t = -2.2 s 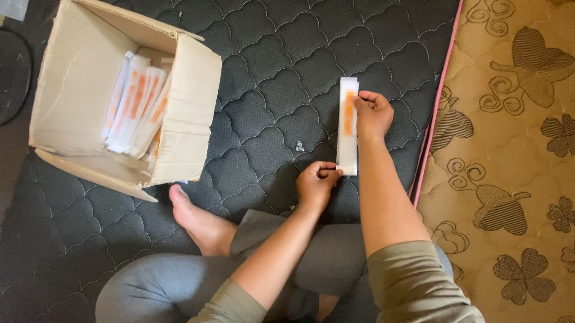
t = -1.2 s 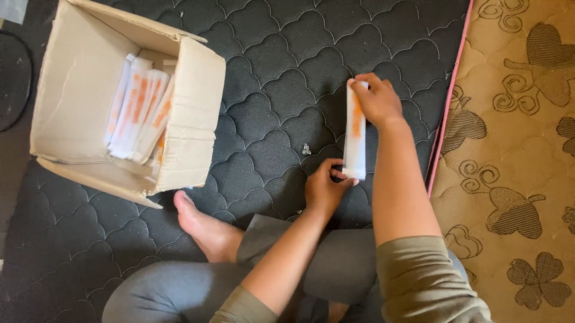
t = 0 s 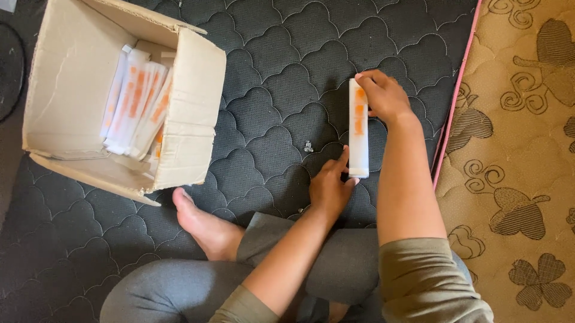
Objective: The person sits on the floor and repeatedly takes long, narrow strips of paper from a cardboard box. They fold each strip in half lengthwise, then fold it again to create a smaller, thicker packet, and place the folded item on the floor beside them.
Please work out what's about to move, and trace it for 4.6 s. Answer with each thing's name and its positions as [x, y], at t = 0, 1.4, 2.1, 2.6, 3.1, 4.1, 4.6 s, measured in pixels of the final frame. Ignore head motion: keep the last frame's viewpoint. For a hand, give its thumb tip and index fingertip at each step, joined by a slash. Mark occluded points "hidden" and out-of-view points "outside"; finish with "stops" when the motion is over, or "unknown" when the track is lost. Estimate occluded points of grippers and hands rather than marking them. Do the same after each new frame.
translucent strip with orange print: [155, 117] [155, 117] [155, 117] [155, 117] [161, 107] [141, 98] [109, 81]
left hand: [354, 181]/[347, 148] [357, 186]/[329, 146] [103, 136]/[68, 124] [128, 138]/[135, 125] [157, 146]/[157, 132] [144, 137]/[134, 111] [117, 121]/[125, 121]
right hand: [358, 78]/[360, 79] [361, 71]/[371, 61] [136, 232]/[126, 206] [144, 109]/[144, 93] [172, 90]/[184, 74] [142, 69]/[129, 73] [109, 61]/[93, 55]

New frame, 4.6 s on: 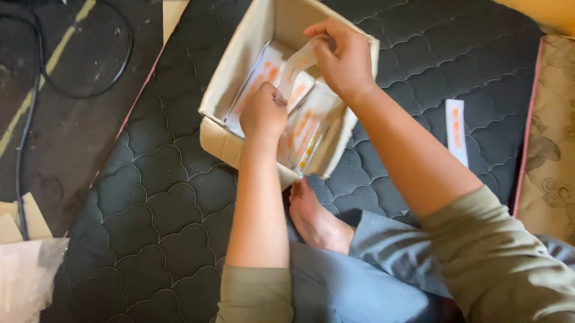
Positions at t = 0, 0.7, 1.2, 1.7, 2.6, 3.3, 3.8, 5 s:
translucent strip with orange print: [295, 65] [497, 158] [452, 148] [464, 161] [482, 171] [452, 152] [450, 148] [390, 174]
left hand: [272, 103]/[279, 104] [445, 166]/[422, 138] [404, 146]/[389, 137] [414, 158]/[401, 145] [426, 166]/[414, 156] [405, 153]/[393, 139] [401, 152]/[387, 137] [467, 180]/[458, 169]
right hand: [325, 44]/[306, 38] outside [498, 150]/[465, 129] [450, 168]/[433, 145] [446, 166]/[432, 152] [475, 153]/[464, 138] [516, 144]/[501, 132] [455, 181]/[442, 167]

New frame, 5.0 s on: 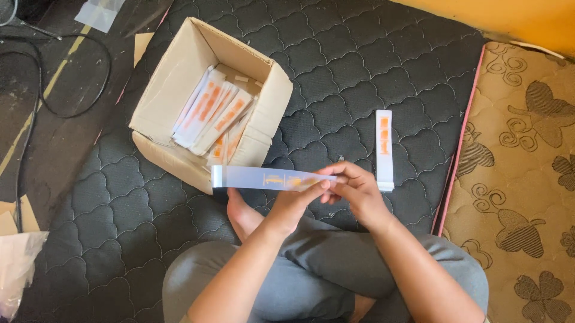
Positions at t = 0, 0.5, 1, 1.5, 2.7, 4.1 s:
translucent strip with orange print: [273, 179] [279, 177] [307, 162] [321, 153] [329, 146] [329, 156]
left hand: [332, 184]/[335, 175] [328, 173]/[332, 172] [300, 158]/[307, 157] [276, 152]/[274, 150] [283, 156]/[278, 146] [333, 204]/[330, 204]
right hand: [331, 185]/[322, 173] [337, 180]/[328, 168] [366, 164]/[358, 150] [377, 157]/[370, 144] [377, 143]/[388, 124] [330, 194]/[324, 179]

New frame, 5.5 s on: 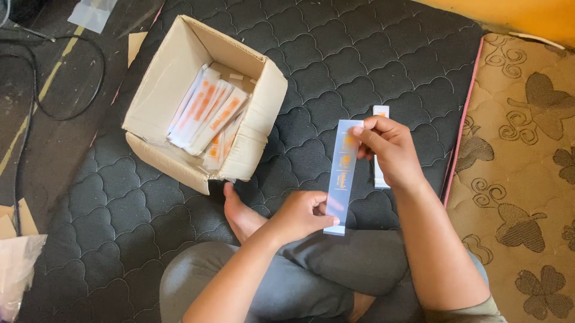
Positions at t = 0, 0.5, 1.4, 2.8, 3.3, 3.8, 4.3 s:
translucent strip with orange print: [342, 176] [337, 177] [323, 180] [341, 179] [345, 144] [334, 151] [336, 153]
left hand: [334, 222]/[331, 217] [346, 205]/[349, 198] [326, 180]/[335, 183] [345, 234]/[345, 228] [308, 187]/[309, 182] [285, 155]/[287, 158] [282, 156]/[280, 152]
right hand: [355, 130]/[355, 133] [351, 132]/[346, 128] [331, 144]/[329, 137] [353, 127]/[351, 121] [400, 114]/[399, 109] [395, 164]/[392, 171] [393, 165]/[403, 163]

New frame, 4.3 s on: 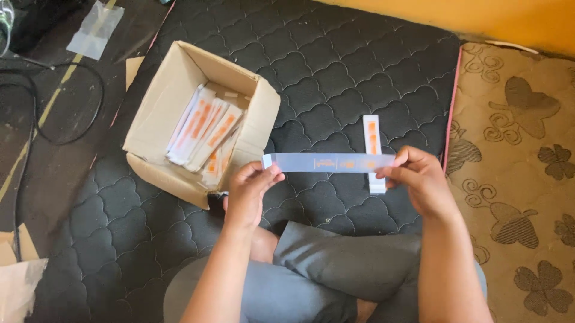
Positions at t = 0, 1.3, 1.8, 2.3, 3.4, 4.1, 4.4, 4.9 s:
translucent strip with orange print: [329, 163] [327, 168] [331, 164] [342, 183] [330, 175] [302, 165] [302, 163] [282, 183]
left hand: [278, 168]/[275, 165] [278, 178]/[273, 166] [275, 177]/[270, 166] [296, 189]/[290, 178] [274, 180]/[273, 171] [252, 172]/[244, 160] [255, 169]/[240, 152] [311, 186]/[311, 160]
right hand: [383, 172]/[392, 169] [388, 157]/[386, 156] [414, 165]/[366, 138] [317, 193]/[307, 171] [334, 173]/[326, 162] [353, 162]/[342, 152] [354, 158]/[345, 149] [338, 172]/[327, 163]

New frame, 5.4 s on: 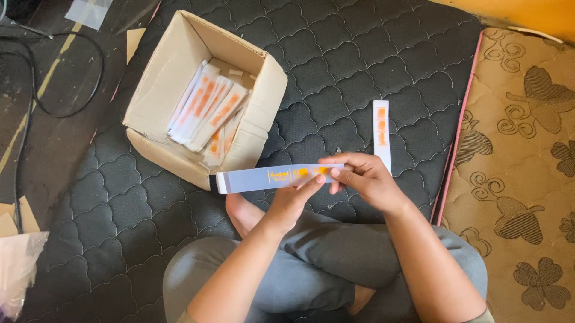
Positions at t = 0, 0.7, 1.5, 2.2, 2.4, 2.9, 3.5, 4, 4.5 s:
translucent strip with orange print: [280, 177] [285, 172] [311, 151] [316, 145] [317, 143] [340, 142] [351, 170] [347, 167] [328, 149]
left hand: [327, 178]/[323, 172] [318, 175]/[319, 171] [273, 149]/[282, 140] [264, 147]/[263, 134] [266, 148]/[264, 136] [296, 169]/[293, 152] [340, 218]/[346, 205] [342, 213]/[342, 208] [330, 197]/[329, 192]
right hand: [332, 174]/[321, 162] [339, 170]/[329, 159] [364, 154]/[357, 141] [362, 153]/[359, 136] [359, 154]/[362, 137] [381, 131]/[392, 116] [367, 133]/[376, 117] [354, 145]/[356, 124] [332, 190]/[322, 160]

